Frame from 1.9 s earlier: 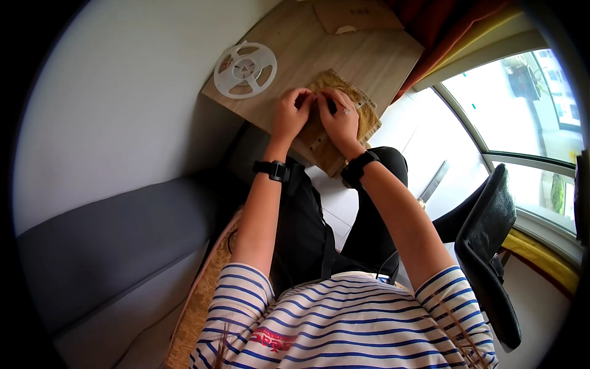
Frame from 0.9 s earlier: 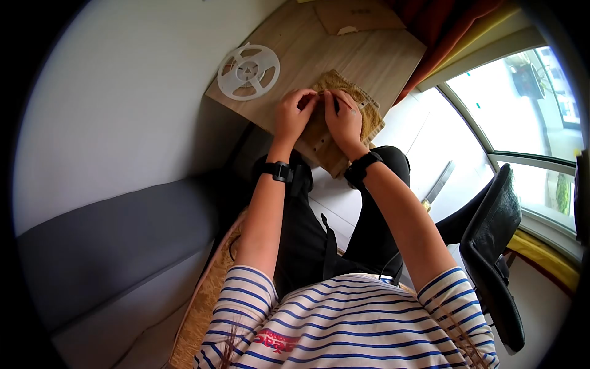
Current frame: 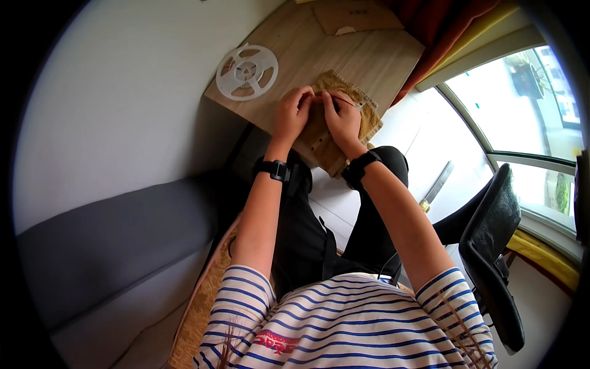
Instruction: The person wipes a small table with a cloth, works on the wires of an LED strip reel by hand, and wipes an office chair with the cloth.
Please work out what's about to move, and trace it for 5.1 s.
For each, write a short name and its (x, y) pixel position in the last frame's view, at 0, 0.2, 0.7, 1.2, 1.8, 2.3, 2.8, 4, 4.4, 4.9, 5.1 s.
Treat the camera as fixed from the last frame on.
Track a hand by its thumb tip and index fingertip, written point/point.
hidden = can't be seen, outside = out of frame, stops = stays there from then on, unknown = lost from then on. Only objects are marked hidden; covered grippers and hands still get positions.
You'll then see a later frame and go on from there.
short red wire piece with white connector: (339, 99) (339, 99) (332, 100) (338, 99) (338, 100) (332, 100) stops

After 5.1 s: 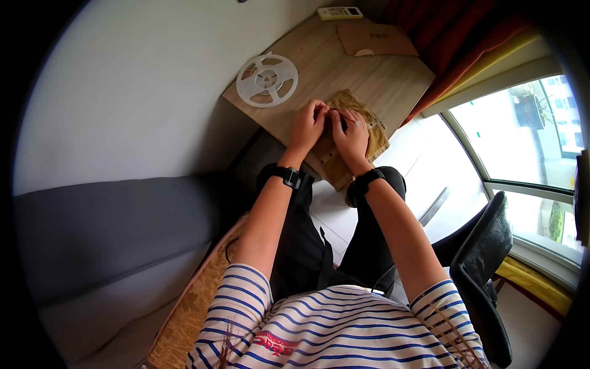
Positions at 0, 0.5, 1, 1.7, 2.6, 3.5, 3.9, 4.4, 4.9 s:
mustard-brown cloth: (349, 138) (349, 138) (349, 138) (344, 156) (352, 162) (351, 142) (351, 133) (354, 129) (353, 126)
short red wire piece with white connector: (344, 116) (265, 85) (267, 76) stops
left hand: (325, 107)/(323, 106) (253, 82)/(252, 85) (299, 107)/(292, 93) (331, 151)/(324, 130) (332, 155)/(327, 131) (334, 133)/(326, 112) (334, 125)/(326, 105) unknown

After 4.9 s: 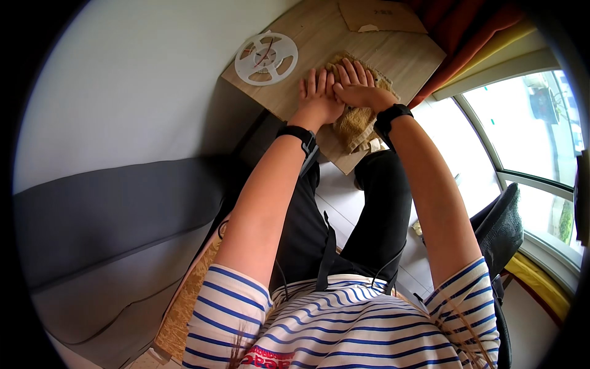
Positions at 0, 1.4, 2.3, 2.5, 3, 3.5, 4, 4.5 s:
mustard-brown cloth: (357, 102) (358, 95) (358, 89) (359, 89) (358, 84) (359, 80) (359, 74) (359, 64)
left hand: (339, 94)/(329, 71) (339, 84)/(328, 61) (339, 75)/(329, 55) unknown

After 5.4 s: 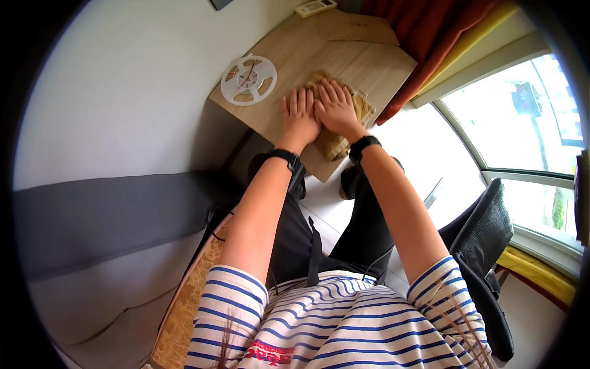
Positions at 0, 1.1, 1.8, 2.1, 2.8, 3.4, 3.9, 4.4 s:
mustard-brown cloth: (339, 115) (340, 222) (344, 222) (347, 208) (345, 227) (343, 196) (330, 229) (342, 130)
left hand: (316, 110)/(308, 89) (347, 221)/(346, 201) (297, 208)/(303, 203) (274, 205)/(277, 194) (262, 210)/(266, 199) (228, 206)/(231, 187) (223, 205)/(227, 192) (166, 168)/(171, 147)
right hand: (316, 104)/(319, 85) (353, 234)/(353, 211) (407, 218)/(395, 217) (407, 219)/(403, 212) (425, 235)/(437, 216) (467, 181)/(470, 166) (442, 185)/(442, 178) (515, 155)/(508, 132)

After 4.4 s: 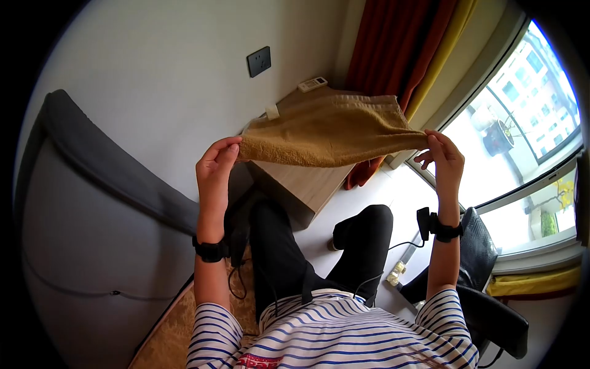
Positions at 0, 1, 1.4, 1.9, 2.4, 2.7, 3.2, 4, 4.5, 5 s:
mustard-brown cloth: (327, 133) (315, 170) (319, 172) (396, 186) (564, 274) (539, 316) (525, 292) (542, 287) (523, 328) (521, 331)
left hand: (233, 146)/(237, 138) (291, 174)/(294, 158) (296, 165)/(299, 161) (356, 185)/(354, 191) (537, 231)/(541, 237) (543, 275)/(544, 282) (529, 250)/(528, 256) (555, 286)/(553, 293) (518, 350)/(514, 353) (524, 342)/(520, 347)
right hand: (429, 139)/(423, 130) (353, 180)/(348, 162) (344, 169)/(343, 161) (438, 187)/(439, 180) unknown

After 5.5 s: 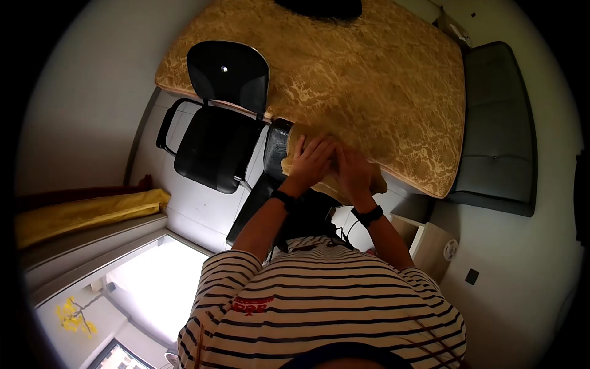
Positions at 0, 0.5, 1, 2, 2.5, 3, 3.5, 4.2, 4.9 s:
mustard-brown cloth: (330, 164) (357, 172) (369, 180) (350, 182) (353, 187) (354, 188) (361, 199) (314, 151) (299, 136)
left hand: (329, 161)/(333, 144) (319, 179)/(306, 155) (344, 196)/(334, 159) (336, 159)/(326, 140) (338, 172)/(315, 146) (338, 174)/(326, 146) (342, 185)/(345, 163) (354, 151)/(351, 145) (315, 140)/(322, 126)
right hand: (331, 167)/(337, 144) (331, 182)/(325, 172) (354, 201)/(356, 196) (356, 170)/(365, 159) (357, 171)/(366, 161) (358, 172)/(366, 163) (378, 178)/(379, 166) (351, 171)/(359, 154) (311, 144)/(327, 127)

